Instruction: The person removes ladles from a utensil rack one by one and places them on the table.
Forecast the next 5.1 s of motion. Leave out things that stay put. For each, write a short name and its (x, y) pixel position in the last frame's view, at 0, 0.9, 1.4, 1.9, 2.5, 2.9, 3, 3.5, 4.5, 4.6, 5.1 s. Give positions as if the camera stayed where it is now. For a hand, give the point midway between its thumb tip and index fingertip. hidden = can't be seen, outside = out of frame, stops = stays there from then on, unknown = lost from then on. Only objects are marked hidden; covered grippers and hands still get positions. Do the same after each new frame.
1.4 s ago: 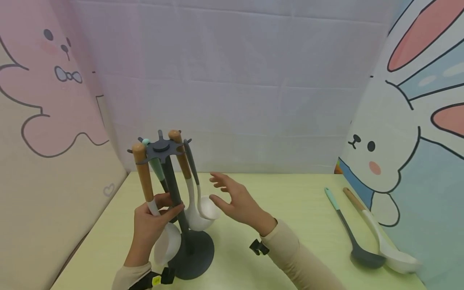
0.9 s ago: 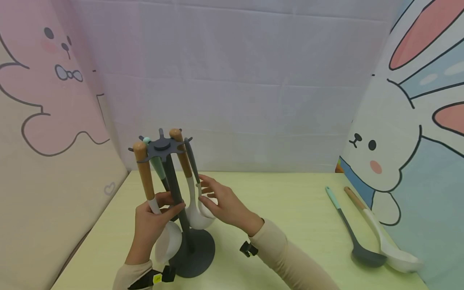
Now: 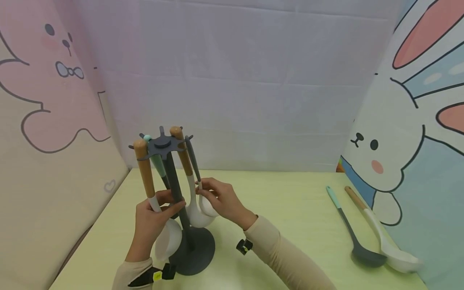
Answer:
white ladle with gray handle: (199, 180) (203, 177) (205, 175) (210, 173) (229, 163) (240, 160) (246, 158) (268, 155) (301, 168) (303, 170) (310, 182)
right hand: (195, 189) (201, 187) (204, 185) (210, 181) (225, 173) (235, 170) (241, 168) (263, 164) (297, 173) (299, 175) (307, 187)

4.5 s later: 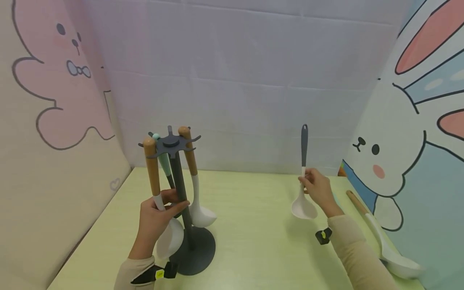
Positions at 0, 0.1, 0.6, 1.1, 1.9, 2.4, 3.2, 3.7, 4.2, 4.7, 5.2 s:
white ladle with gray handle: (304, 171) (305, 173) (312, 185) (314, 199) (320, 217) (320, 219) (322, 221) (323, 221) (324, 221) (326, 224) (326, 224)
left hand: (183, 198) (183, 199) (183, 199) (182, 199) (183, 199) (183, 198) (173, 194) (167, 193) (185, 197) (182, 192) (182, 191)
right hand: (300, 176) (301, 178) (309, 190) (314, 204) (320, 225) (320, 225) (322, 228) (324, 230) (325, 229) (328, 214) (316, 206)

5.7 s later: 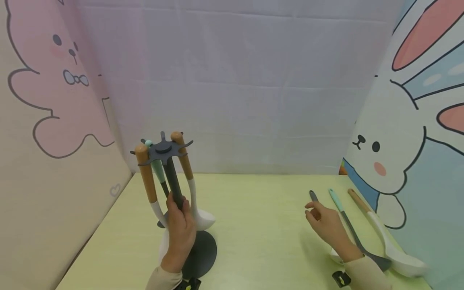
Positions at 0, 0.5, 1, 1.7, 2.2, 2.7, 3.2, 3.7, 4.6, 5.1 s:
white ladle with wooden handle: (191, 182) (191, 182) (191, 182) (191, 182) (191, 182) (191, 182) (191, 182) (191, 182) (204, 192) (204, 190)
left hand: (180, 196) (182, 195) (188, 196) (190, 200) (189, 202) (189, 201) (183, 198) stops
right hand: (304, 210) (293, 216) (288, 214) (277, 208) (271, 204) (258, 198) (226, 192) (201, 191) stops

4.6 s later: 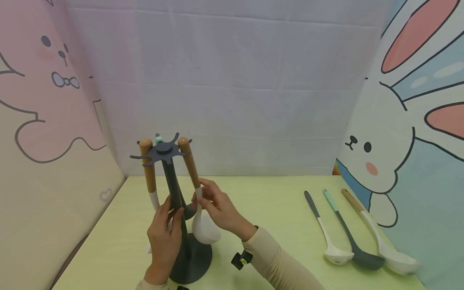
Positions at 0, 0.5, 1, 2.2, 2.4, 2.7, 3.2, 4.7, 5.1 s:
white ladle with wooden handle: (199, 191) (199, 188) (206, 184) (253, 175) (263, 176) (273, 181) (286, 187) (292, 209) (293, 214)
right hand: (195, 191) (196, 188) (202, 184) (251, 170) (260, 169) (270, 173) (283, 179) (290, 202) (292, 207)

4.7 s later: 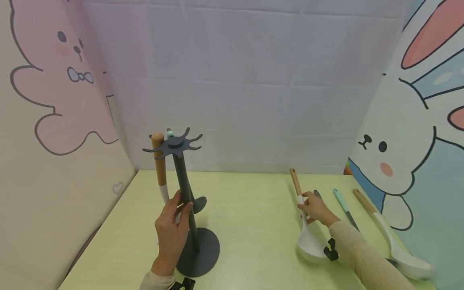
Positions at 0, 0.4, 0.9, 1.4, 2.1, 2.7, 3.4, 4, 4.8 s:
white ladle with wooden handle: (302, 208) (303, 212) (304, 215) stops
right hand: (299, 201) (301, 206) (301, 209) (301, 211) (299, 214) (301, 210) (287, 200) (266, 208) (258, 209)

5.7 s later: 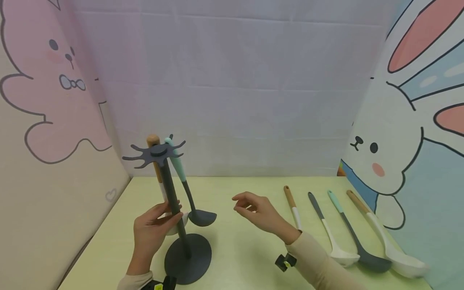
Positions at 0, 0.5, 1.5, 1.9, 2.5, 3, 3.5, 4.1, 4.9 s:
dark ladle with mint handle: (186, 186) (186, 186) (185, 188) (187, 188) (189, 185) (191, 182) (200, 174) (221, 164) (249, 169)
right hand: (233, 205) (220, 200) (182, 194) (185, 195) (187, 192) (192, 189) (201, 180) (222, 170) (247, 169)

